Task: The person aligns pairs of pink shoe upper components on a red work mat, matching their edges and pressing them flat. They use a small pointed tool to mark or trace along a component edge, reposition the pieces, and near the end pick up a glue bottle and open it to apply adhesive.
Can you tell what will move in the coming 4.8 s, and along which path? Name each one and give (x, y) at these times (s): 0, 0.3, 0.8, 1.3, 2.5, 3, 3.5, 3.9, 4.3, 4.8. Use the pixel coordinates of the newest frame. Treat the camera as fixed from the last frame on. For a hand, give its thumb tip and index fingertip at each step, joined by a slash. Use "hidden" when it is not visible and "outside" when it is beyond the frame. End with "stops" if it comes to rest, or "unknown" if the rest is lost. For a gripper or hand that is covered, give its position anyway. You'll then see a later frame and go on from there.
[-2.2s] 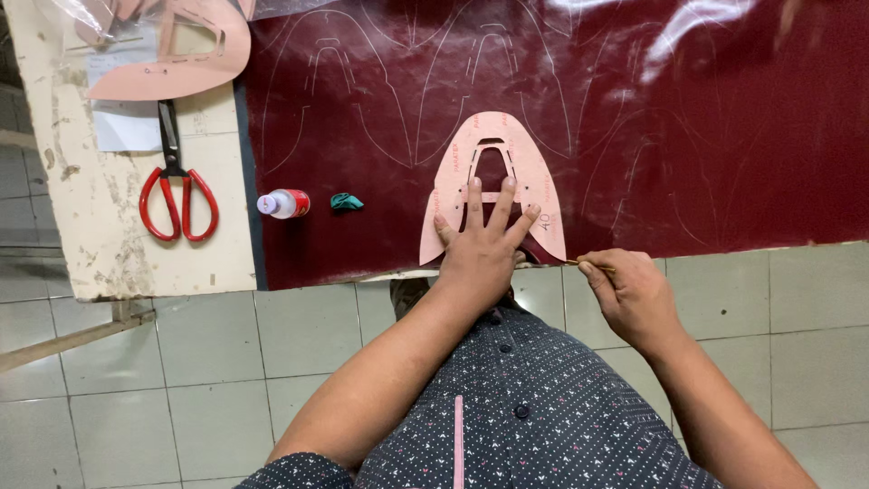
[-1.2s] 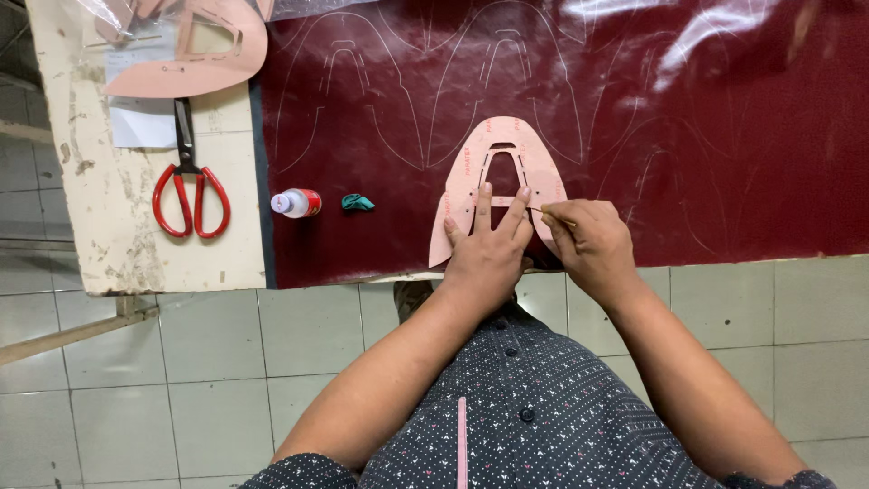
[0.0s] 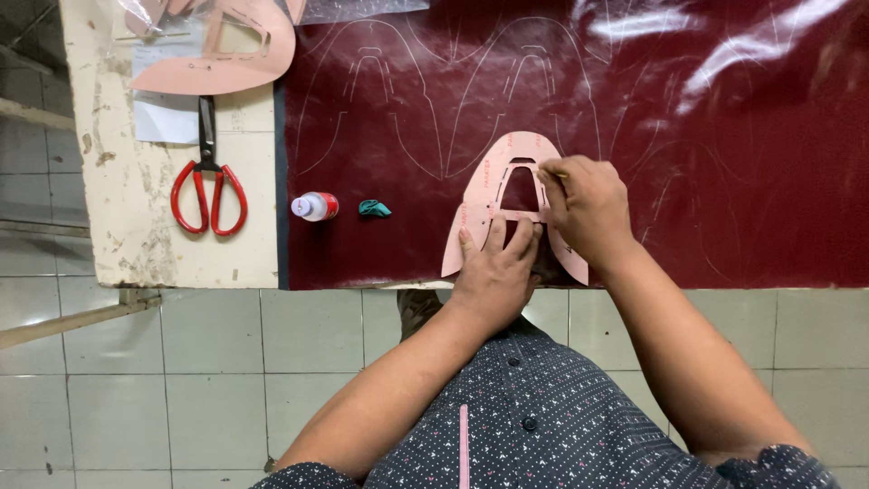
thin gold marking tool: (555, 174) (525, 183) (565, 205) (520, 222) (512, 218) (519, 195) (537, 157) (554, 159) (539, 164) (578, 153)
left hand: (536, 279)/(536, 226) (533, 283)/(539, 237) (468, 253)/(481, 210) (466, 243)/(479, 219) (467, 246)/(482, 214) (486, 225)/(486, 204) (482, 229)/(502, 195) (484, 237)/(512, 214) stops
right hand: (542, 174)/(546, 171) (511, 185)/(517, 183) (559, 205)/(551, 201) (512, 226)/(513, 218) (513, 225)/(511, 217) (510, 199)/(509, 190) (530, 155)/(532, 149) (541, 158)/(545, 154) (525, 165)/(524, 160) (567, 151)/(567, 147)

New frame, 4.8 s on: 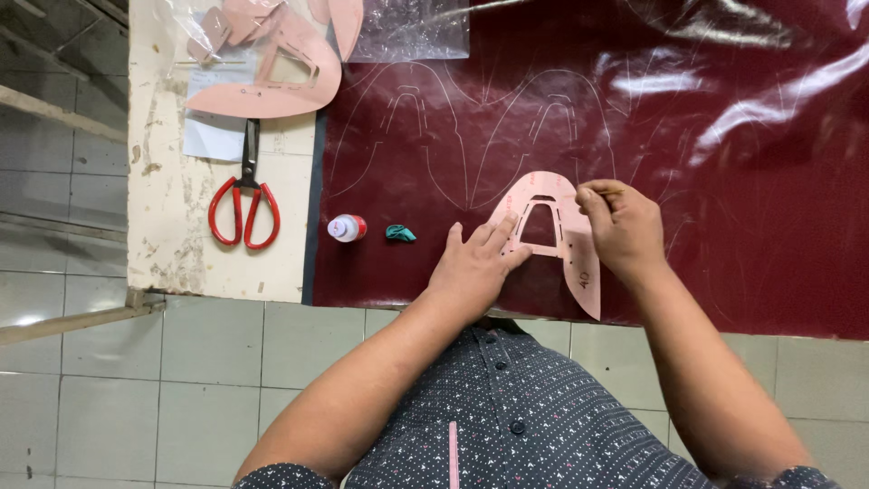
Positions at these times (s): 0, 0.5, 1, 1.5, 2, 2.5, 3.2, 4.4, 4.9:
pink shoe upper template marked 40: (540, 240) (540, 241) (538, 240) (536, 240) (537, 240) (537, 240) (538, 237) (532, 281) (531, 282)
thin gold marking tool: (593, 194) (575, 219) (583, 237) (596, 248) (591, 266) (582, 255) (525, 253) (573, 180) (594, 146)
left hand: (499, 268)/(527, 247) (495, 269)/(523, 248) (495, 269)/(522, 248) (494, 265)/(521, 248) (478, 271)/(498, 240) (480, 271)/(495, 249) (492, 265)/(495, 252) (468, 333)/(481, 287) (468, 335)/(480, 289)
right hand: (583, 191)/(583, 188) (565, 221)/(569, 213) (568, 235)/(572, 228) (583, 248)/(582, 241) (581, 264)/(581, 260) (567, 259)/(568, 252) (517, 257)/(515, 249) (557, 176)/(557, 169) (576, 138)/(575, 131)

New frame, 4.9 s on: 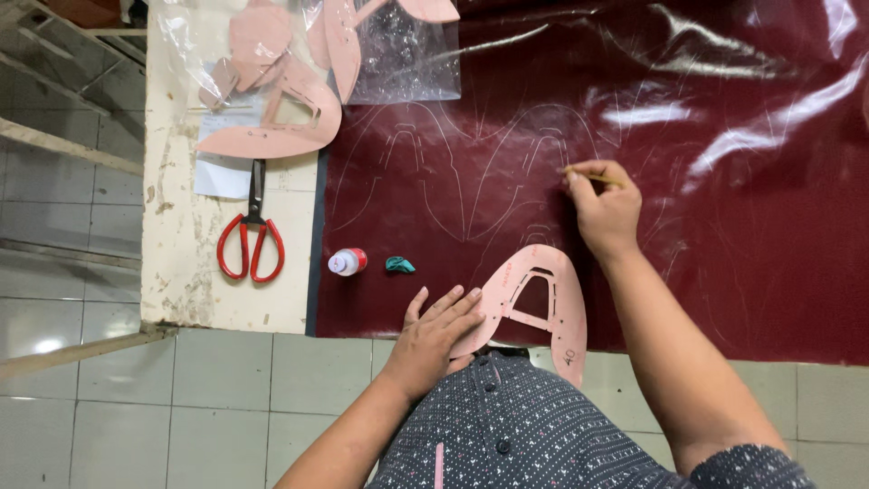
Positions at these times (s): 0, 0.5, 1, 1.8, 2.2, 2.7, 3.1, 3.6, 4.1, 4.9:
pink shoe upper template marked 40: (530, 310) (531, 313) (534, 310) (636, 211) (647, 129) stops
pink shoe upper template marked 39: (282, 110) (282, 110) (282, 110) (282, 110) (282, 110) (292, 112) (273, 144) (257, 202) (251, 259) (437, 260)
thin gold marking tool: (588, 175) (582, 112) (596, 129) (713, 247) (583, 244) hidden hidden hidden hidden hidden
small glue bottle with red label: (348, 262) (348, 262) (348, 262) (348, 262) (348, 262) (347, 258) (548, 182) (555, 198) stops
small teal wad: (399, 265) (399, 265) (399, 265) (399, 265) (399, 265) (399, 265) (399, 265) (399, 265) (488, 136) (529, 48)
clear plastic bag of pink pattern pieces: (307, 49) (307, 49) (307, 49) (307, 49) (307, 49) (307, 49) (273, 54) (249, 72) (233, 134) (233, 134)
left hand: (470, 361)/(481, 315) (479, 354)/(481, 318) (468, 341)/(477, 311) (458, 361)/(450, 338) (291, 261)/(279, 246) (297, 160)/(280, 108) (267, 174)/(267, 141) (238, 218)/(254, 210) (229, 278)/(228, 270) (371, 278)/(367, 250)
right hand: (570, 167)/(568, 161) (562, 95)/(567, 91) (613, 119)/(590, 116) (687, 245)/(674, 246) (560, 253)/(570, 239) (359, 274)/(367, 238) (539, 167)/(573, 157) (461, 248)/(480, 229) (519, 180)/(544, 158) (495, 286)/(495, 279)

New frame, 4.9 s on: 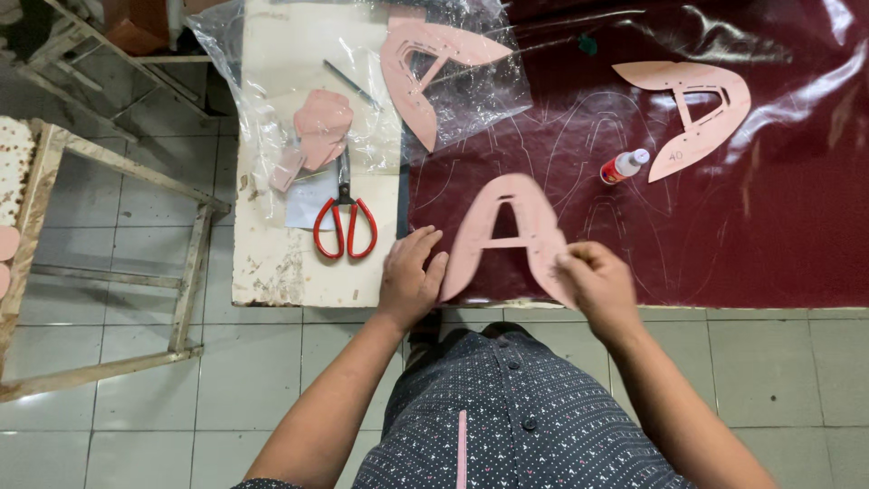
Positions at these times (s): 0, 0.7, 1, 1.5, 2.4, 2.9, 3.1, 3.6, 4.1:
pink shoe upper template marked 39: (506, 236) (470, 234) stops
left hand: (444, 257)/(437, 233) (425, 278)/(415, 248) (414, 282)/(413, 260) (410, 289)/(414, 263) (401, 284)/(414, 267) (408, 289)/(414, 267) stops
right hand: (563, 257)/(558, 253) (527, 299)/(533, 264) (538, 292)/(535, 273) (536, 291)/(534, 262) (539, 291)/(537, 266) (549, 286)/(536, 265) (548, 288)/(536, 265) stops

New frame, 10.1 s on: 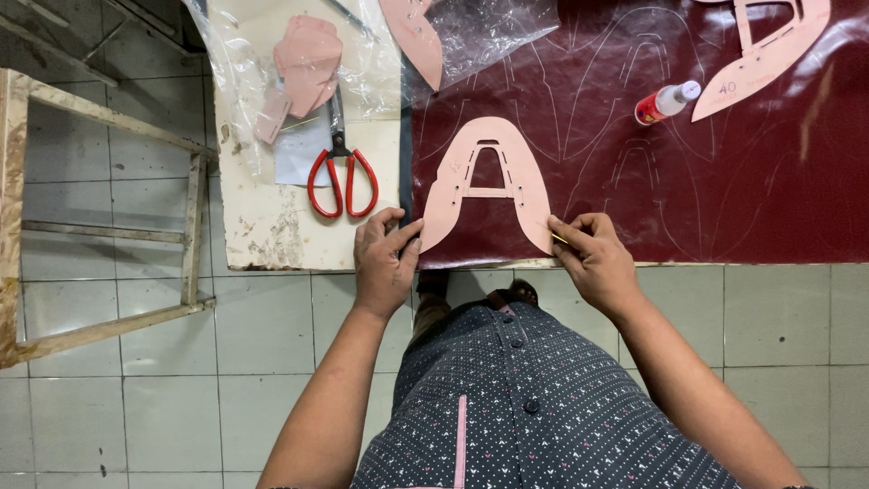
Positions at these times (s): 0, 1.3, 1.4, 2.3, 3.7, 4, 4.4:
pink shoe upper template marked 39: (486, 185) (488, 184) (488, 185) (491, 184) (500, 197) (536, 175) (478, 179)
thin gold marking tool: (561, 239) (560, 238) (560, 239) (564, 230) (560, 233) (601, 237) (486, 282)
red-handled scissors: (341, 159) (341, 159) (341, 159) (341, 159) (353, 186) (340, 168) (340, 168)
left hand: (419, 244)/(422, 224) (417, 241)/(424, 224) (418, 241)/(424, 223) (423, 242)/(425, 226) (373, 127)/(375, 86) (430, 240)/(435, 214) (458, 244)/(470, 223)
right hand: (554, 249)/(548, 220) (555, 249)/(550, 219) (555, 250)/(550, 219) (554, 245)/(558, 217) (541, 242)/(571, 223) (570, 242)/(575, 221) (479, 309)/(475, 250)

